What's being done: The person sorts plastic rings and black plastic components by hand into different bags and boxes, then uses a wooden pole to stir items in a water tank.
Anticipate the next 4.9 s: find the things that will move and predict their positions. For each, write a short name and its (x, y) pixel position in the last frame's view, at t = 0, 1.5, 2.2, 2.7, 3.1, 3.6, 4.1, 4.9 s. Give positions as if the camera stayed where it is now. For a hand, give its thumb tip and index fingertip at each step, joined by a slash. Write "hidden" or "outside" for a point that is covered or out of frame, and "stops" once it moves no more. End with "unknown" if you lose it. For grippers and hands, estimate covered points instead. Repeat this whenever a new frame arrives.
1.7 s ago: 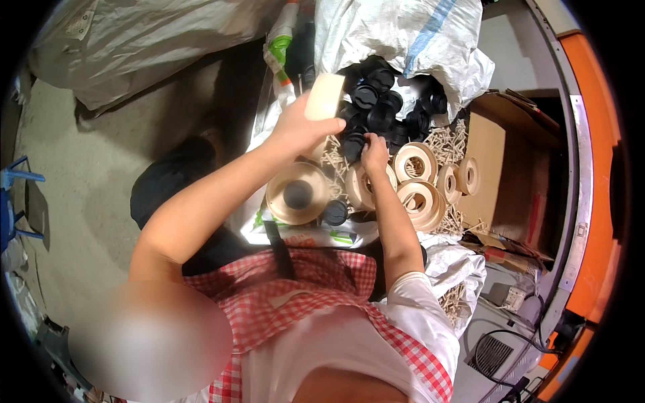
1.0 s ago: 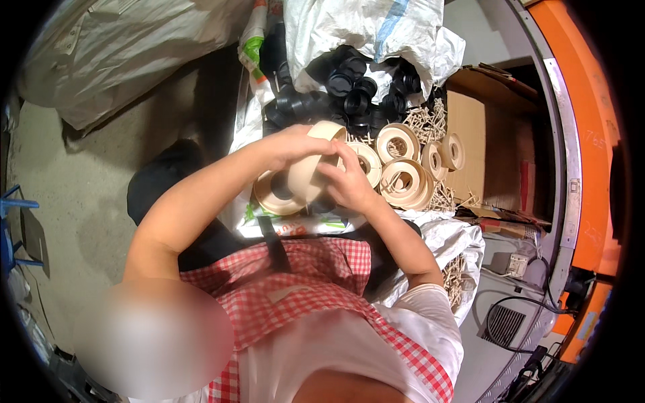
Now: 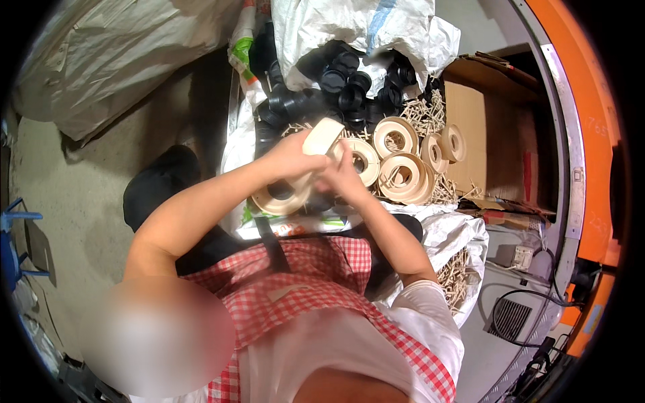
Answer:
beige plastic ring: (319, 149) (285, 184) (285, 184) (285, 184) hidden hidden hidden hidden
beige plastic ring: (358, 163) (304, 127) (325, 132) (319, 131) (288, 180) stops
beige plastic ring: (404, 177) (404, 177) (404, 177) (404, 177) (393, 164) (331, 102) (318, 99) (344, 127)
black plastic cap: hidden (323, 123) hidden hidden (289, 179) stops
left hand: (327, 159)/(325, 138) (313, 114)/(313, 103) (336, 153)/(331, 122) (325, 145)/(321, 118) (309, 142)/(305, 115) (333, 114)/(321, 94) (329, 103)/(327, 92) (352, 150)/(353, 131)
right hand: (322, 159)/(335, 139) (322, 136)/(339, 119) (334, 151)/(346, 131) (346, 162)/(356, 143) (413, 175)/(416, 174) (333, 107)/(333, 103) (370, 104)/(373, 100) (348, 143)/(347, 127)

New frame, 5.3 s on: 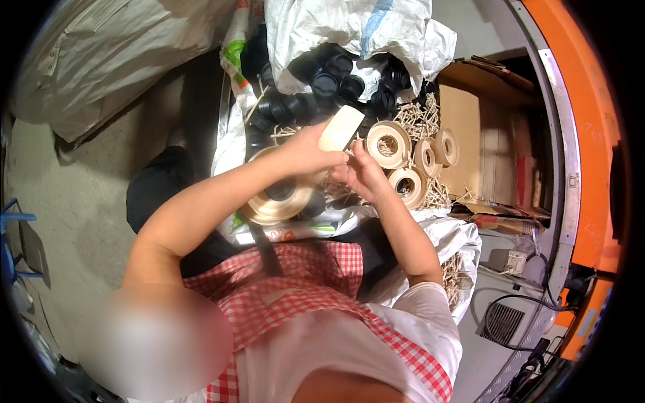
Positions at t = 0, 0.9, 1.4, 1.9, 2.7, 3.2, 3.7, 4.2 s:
beige plastic ring: (338, 134) (338, 134) (333, 116) (282, 183) (277, 189) stops
beige plastic ring: (388, 144) (388, 144) (388, 144) (378, 120) (301, 82) (325, 115) (336, 114) (338, 114)
black plastic cap: hidden hidden hidden hidden (347, 115) (333, 140) (352, 125) (356, 122)
left hand: (344, 160)/(344, 130) (345, 160)/(342, 139) (332, 146)/(329, 115) (303, 153)/(288, 130) (318, 103)/(305, 78) (343, 131)/(346, 114) (348, 135)/(346, 111) (352, 140)/(347, 113)
right hand: (347, 145)/(344, 131) (336, 157)/(349, 137) (349, 144)/(360, 131) (361, 137)/(376, 124) (352, 115)/(352, 110) (331, 146)/(332, 123) (334, 146)/(354, 110) (336, 138)/(355, 110)

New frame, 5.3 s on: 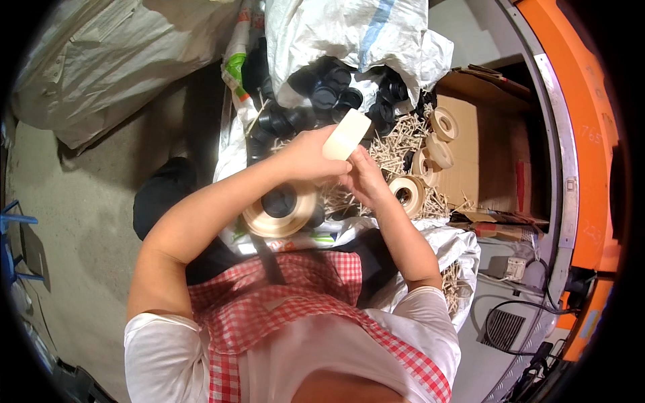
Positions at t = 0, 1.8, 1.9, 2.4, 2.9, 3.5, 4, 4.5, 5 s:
beige plastic ring: (345, 138) (350, 138) (351, 137) (327, 151) (285, 199) (281, 204) stops
beige plastic ring: (405, 195) (405, 195) (405, 195) (405, 195) (403, 179) (310, 91) (320, 98) (332, 103) (331, 105)
black plastic cap: hidden hidden hidden (334, 151) (286, 201) (282, 206) stops
black plastic cap: hidden hidden hidden hidden hidden (343, 116) (332, 99) (349, 115) (348, 128)
left hand: (347, 163)/(346, 138) (352, 167)/(354, 139) (353, 167)/(354, 137) (323, 133)/(320, 113) (296, 163)/(287, 133) (325, 96)/(313, 84) (334, 111)/(327, 95) (343, 130)/(344, 108) (344, 129)/(343, 116)
right hand: (344, 150)/(346, 139) (344, 168)/(342, 147) (346, 164)/(346, 145) (372, 177)/(395, 161) (389, 178)/(401, 175) (346, 119)/(356, 113) (340, 95)/(338, 87) (334, 128)/(346, 103) (331, 143)/(336, 116)

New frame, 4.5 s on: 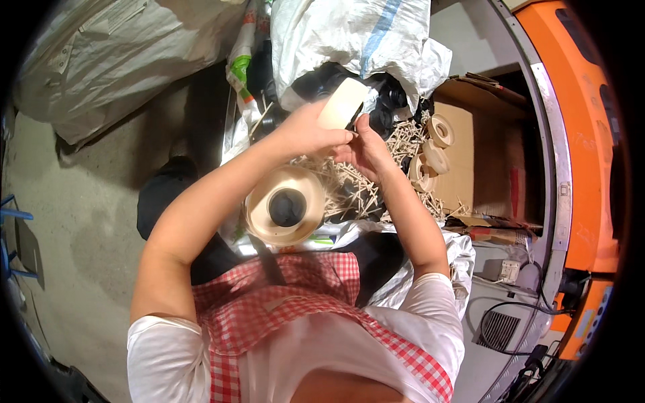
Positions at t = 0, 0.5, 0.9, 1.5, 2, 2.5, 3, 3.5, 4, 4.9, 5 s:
beige plastic ring: hidden hidden hidden hidden hidden (286, 210) (337, 196) hidden hidden hidden hidden
beige plastic ring: hidden hidden hidden hidden hidden (275, 205) (311, 207) hidden hidden hidden hidden
beige plastic ring: hidden hidden hidden hidden hidden (265, 200) (297, 248) hidden hidden hidden hidden
beige plastic ring: (285, 206) (285, 206) (285, 206) (285, 206) (298, 227) (255, 195) (282, 261) hidden hidden hidden hidden
beige plastic ring: (342, 109) (342, 111) (336, 125) (348, 105) (346, 192) (266, 199) (313, 348) hidden hidden hidden hidden
beige plastic ring: hidden hidden hidden hidden hidden (300, 214) (366, 188) hidden hidden hidden hidden
black plastic cap: (355, 121) (354, 134) (349, 142) (357, 106) (299, 161) hidden hidden hidden hidden hidden hidden
left hand: (351, 135)/(351, 114) (352, 134)/(350, 121) (352, 128)/(351, 122) (354, 130)/(349, 111) (290, 223)/(314, 178) (252, 224)/(239, 175) (277, 296)/(267, 256) unknown
right hand: (340, 132)/(352, 109) (337, 147)/(343, 121) (341, 149)/(343, 129) (349, 120)/(345, 114) (313, 185)/(300, 190) (306, 186)/(287, 182) (355, 240)/(367, 178) unknown

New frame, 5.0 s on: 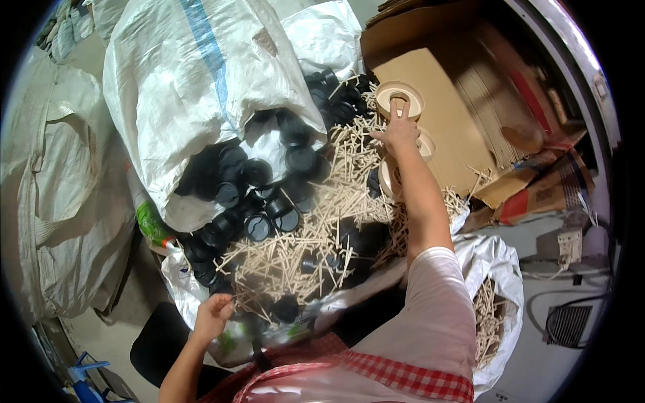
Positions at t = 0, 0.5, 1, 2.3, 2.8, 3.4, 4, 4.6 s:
beige plastic ring: (399, 102) (406, 153) (241, 263) (206, 275) (204, 280) (166, 286) (221, 341) (221, 341)
beige plastic ring: (421, 146) (411, 201) (267, 310) (210, 334) (210, 334) (210, 334) (239, 297) (137, 321)
black plastic cap: hidden hidden hidden (204, 301) (214, 298) (215, 325) (216, 345) (216, 345)
left hand: (232, 307)/(231, 300) (244, 311)/(243, 301) (246, 296)/(231, 260) (216, 307)/(208, 274) (215, 314)/(216, 283) (200, 289)/(181, 256) (213, 288)/(186, 266) (184, 280)/(182, 259)
right hand: (379, 137)/(398, 103) (388, 206)/(392, 184) (258, 323)/(249, 300) (220, 277)/(222, 252) (231, 288)/(238, 256) (243, 272)/(253, 252) (283, 267)/(292, 245) (274, 215)/(282, 201)

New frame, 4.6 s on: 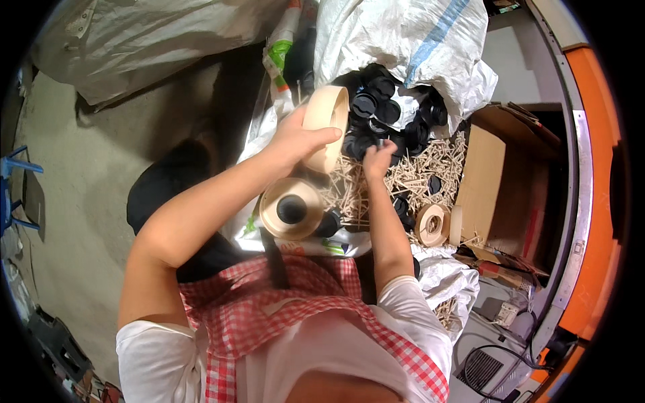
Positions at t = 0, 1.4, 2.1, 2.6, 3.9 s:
beige plastic ring: (326, 128) (367, 178) (360, 171) (292, 212) (291, 213)
beige plastic ring: (432, 225) (432, 225) (432, 225) (430, 214) (353, 137)
black plastic cap: (383, 144) hidden hidden (290, 210) (291, 213)
left hand: (338, 132)/(332, 114) (362, 192)/(367, 173) (356, 188)/(357, 166) (315, 181)/(310, 160) (359, 125)/(353, 117)
right hand: (371, 145)/(381, 142) (354, 187)/(361, 165) (352, 191)/(358, 176) (419, 213)/(432, 210) (375, 153)/(386, 137)

